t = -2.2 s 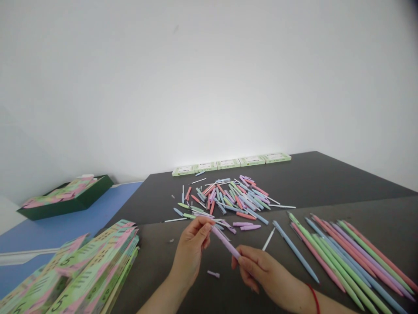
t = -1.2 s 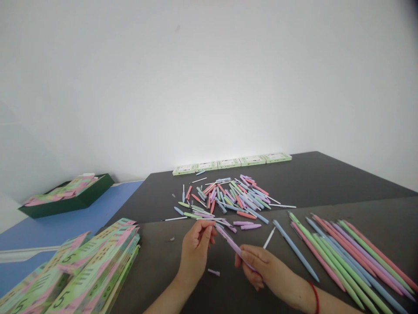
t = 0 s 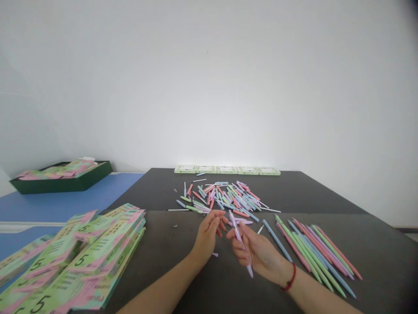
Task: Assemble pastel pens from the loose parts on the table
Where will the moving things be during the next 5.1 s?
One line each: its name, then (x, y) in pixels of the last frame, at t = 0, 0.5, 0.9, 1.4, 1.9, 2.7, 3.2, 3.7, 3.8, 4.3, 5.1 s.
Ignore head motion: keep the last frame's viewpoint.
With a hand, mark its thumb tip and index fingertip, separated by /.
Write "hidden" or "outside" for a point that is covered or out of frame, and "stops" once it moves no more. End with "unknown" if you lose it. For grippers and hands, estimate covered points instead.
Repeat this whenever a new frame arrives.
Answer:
assembled purple pen: (241, 243) (280, 247) (282, 242) (284, 236) stops
white ink refill: (261, 229) (261, 229) (261, 229) (237, 233) (236, 236) (232, 231) (235, 229) (227, 222) (227, 224) stops
small metal spring: hidden hidden hidden hidden (260, 258) (290, 290) outside (274, 269) (267, 262) (240, 231) hidden
left hand: (220, 218)/(226, 216) (214, 218)/(219, 218) (213, 217)/(217, 216) (210, 217)/(215, 218) (225, 237)/(230, 234) (223, 233)/(226, 233) (225, 232)/(228, 231) (219, 226)/(222, 227) (219, 226)/(222, 227) (220, 228)/(223, 229) (214, 223)/(217, 220)
right hand: (237, 227)/(228, 238) (285, 250)/(280, 239) (275, 237)/(270, 236) (249, 237)/(245, 238) (233, 235)/(231, 238) (267, 255)/(264, 261) outside (244, 230)/(243, 230) (244, 231)/(243, 231) (249, 236)/(246, 236) (242, 232)/(242, 236)

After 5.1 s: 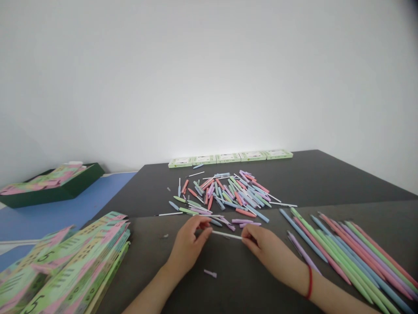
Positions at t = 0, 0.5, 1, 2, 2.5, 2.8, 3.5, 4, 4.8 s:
white ink refill: (227, 235) (232, 232) (232, 238) (251, 214) (257, 221) (247, 224) (258, 236) (250, 265) (234, 261)
purple pen grip section: (230, 226) (230, 226) (230, 226) (218, 236) (224, 241) (214, 233) (223, 248) (225, 252) (224, 252)
small metal spring: hidden hidden hidden (259, 238) (245, 244) (244, 251) (243, 269) stops
left hand: (211, 231)/(214, 225) (208, 229)/(215, 224) (215, 219)/(221, 219) (216, 236)/(220, 233) (219, 242)/(226, 240) (219, 238)/(223, 241) (232, 247)/(231, 258) (237, 258)/(237, 264) (233, 254)/(232, 264)
right hand: (247, 239)/(246, 245) (252, 235)/(251, 241) (252, 241)/(248, 246) (253, 228)/(257, 235) (250, 238)/(248, 242) (239, 237)/(237, 241) (250, 243)/(236, 248) (237, 266)/(229, 253) (236, 261)/(233, 263)

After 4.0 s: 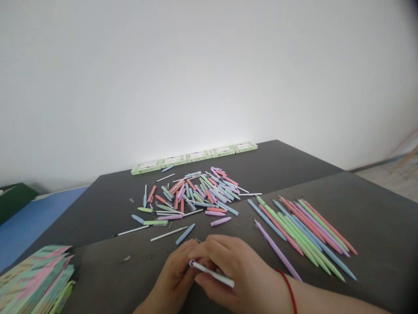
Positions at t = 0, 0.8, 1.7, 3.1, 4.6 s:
white ink refill: (214, 274) (202, 271) (202, 267) (205, 252) (180, 226)
left hand: (205, 267)/(207, 271) (203, 262)/(202, 272) (205, 261)/(206, 274) (197, 259)/(203, 263) (182, 233)/(184, 243)
right hand: (200, 280)/(191, 268) (201, 272)/(198, 275) (201, 268)/(200, 273) (213, 250)/(202, 238) (209, 246)/(210, 254)

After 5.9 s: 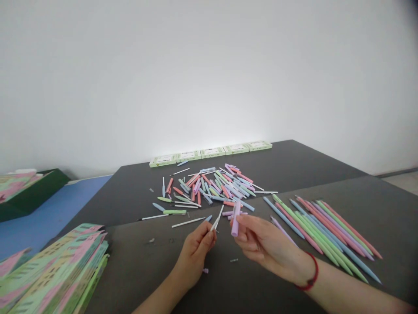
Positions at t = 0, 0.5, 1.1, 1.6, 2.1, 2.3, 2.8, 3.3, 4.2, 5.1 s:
white ink refill: (214, 226) (222, 234) hidden hidden hidden hidden hidden hidden hidden hidden
purple pen grip section: hidden hidden hidden hidden hidden (218, 245) (207, 234) (205, 229) (211, 239) (212, 241)
purple pen barrel: (236, 218) (240, 218) (233, 232) (231, 233) (232, 224) (239, 228) (248, 229) stops
left hand: (214, 231)/(213, 243) (219, 240)/(218, 252) (220, 250)/(223, 246) (224, 250)/(227, 248) (224, 239)/(224, 233) (223, 244)/(225, 236) (217, 234)/(214, 233) (214, 230)/(214, 226) (224, 236)/(215, 242) (226, 238)/(218, 244)
right hand: (234, 217)/(240, 233) (231, 222)/(231, 227) (222, 239)/(223, 242) (224, 241)/(224, 244) (223, 230)/(223, 234) (224, 236)/(226, 239) (228, 230)/(222, 233) (234, 223)/(226, 224) (233, 231)/(233, 228) (235, 227)/(232, 232)

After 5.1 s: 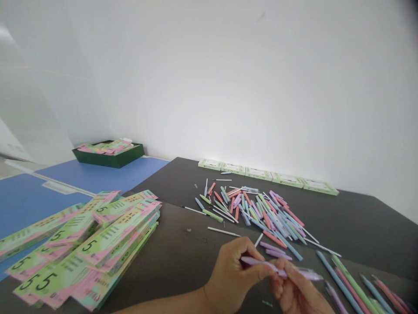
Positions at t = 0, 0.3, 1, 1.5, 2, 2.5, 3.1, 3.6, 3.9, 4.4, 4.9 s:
white ink refill: hidden hidden hidden hidden hidden hidden (257, 260) (249, 244) (252, 249) (251, 254) (261, 265)
purple pen grip section: (255, 263) (250, 260) (247, 255) (245, 253) (243, 249) (254, 274) hidden hidden hidden hidden hidden
purple pen barrel: (302, 275) (304, 280) (297, 268) (296, 270) (293, 265) (286, 262) (298, 254) (281, 270) (279, 282) (274, 265) (276, 290)
left hand: (274, 269)/(261, 271) (273, 269)/(263, 271) (266, 260)/(267, 258) (265, 261)/(267, 259) (252, 247)/(260, 250) (266, 281)/(267, 281) (251, 263)/(250, 273) (249, 255)/(250, 258) (260, 260)/(260, 252) (264, 267)/(257, 275) (276, 283)/(273, 290)
right hand: (284, 264)/(277, 267) (290, 270)/(271, 263) (284, 261)/(285, 276) (280, 260)/(281, 274) (289, 255)/(274, 260) (281, 250)/(267, 256) (292, 240)/(285, 246) (273, 251)/(266, 259) (268, 264)/(267, 282) (287, 254)/(271, 284) (281, 299)/(273, 294)

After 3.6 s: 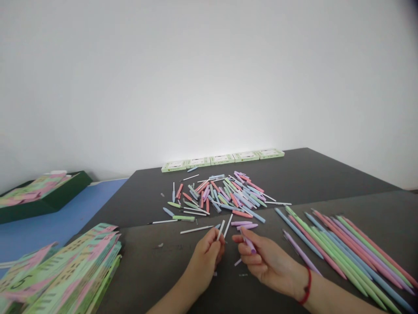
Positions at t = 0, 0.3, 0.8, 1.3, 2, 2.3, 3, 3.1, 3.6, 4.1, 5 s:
white ink refill: (220, 232) (222, 237) (221, 242) (227, 251) (226, 248) (228, 253) (214, 230) (213, 230) (214, 234) (201, 237) (204, 242)
purple pen barrel: (248, 242) (247, 256) (235, 245) (236, 270) (242, 260) (249, 258) (247, 231) (245, 234) (242, 241) (242, 243) (243, 239)
left hand: (222, 243)/(223, 245) (230, 243)/(230, 235) (232, 250)/(231, 258) (239, 261)/(241, 266) (237, 254)/(238, 263) (240, 259)/(237, 275) (219, 235)/(226, 240) (219, 235)/(225, 242) (219, 241)/(224, 242) (199, 224)/(202, 260) (203, 226)/(207, 260)
right hand: (240, 229)/(235, 240) (238, 243)/(235, 262) (243, 230)/(236, 264) (242, 275)/(233, 276) (245, 265)/(237, 268) (240, 264)/(236, 273) (239, 236)/(238, 246) (237, 239)/(239, 250) (237, 247)/(238, 255) (237, 249)/(237, 258) (234, 243)/(236, 253)

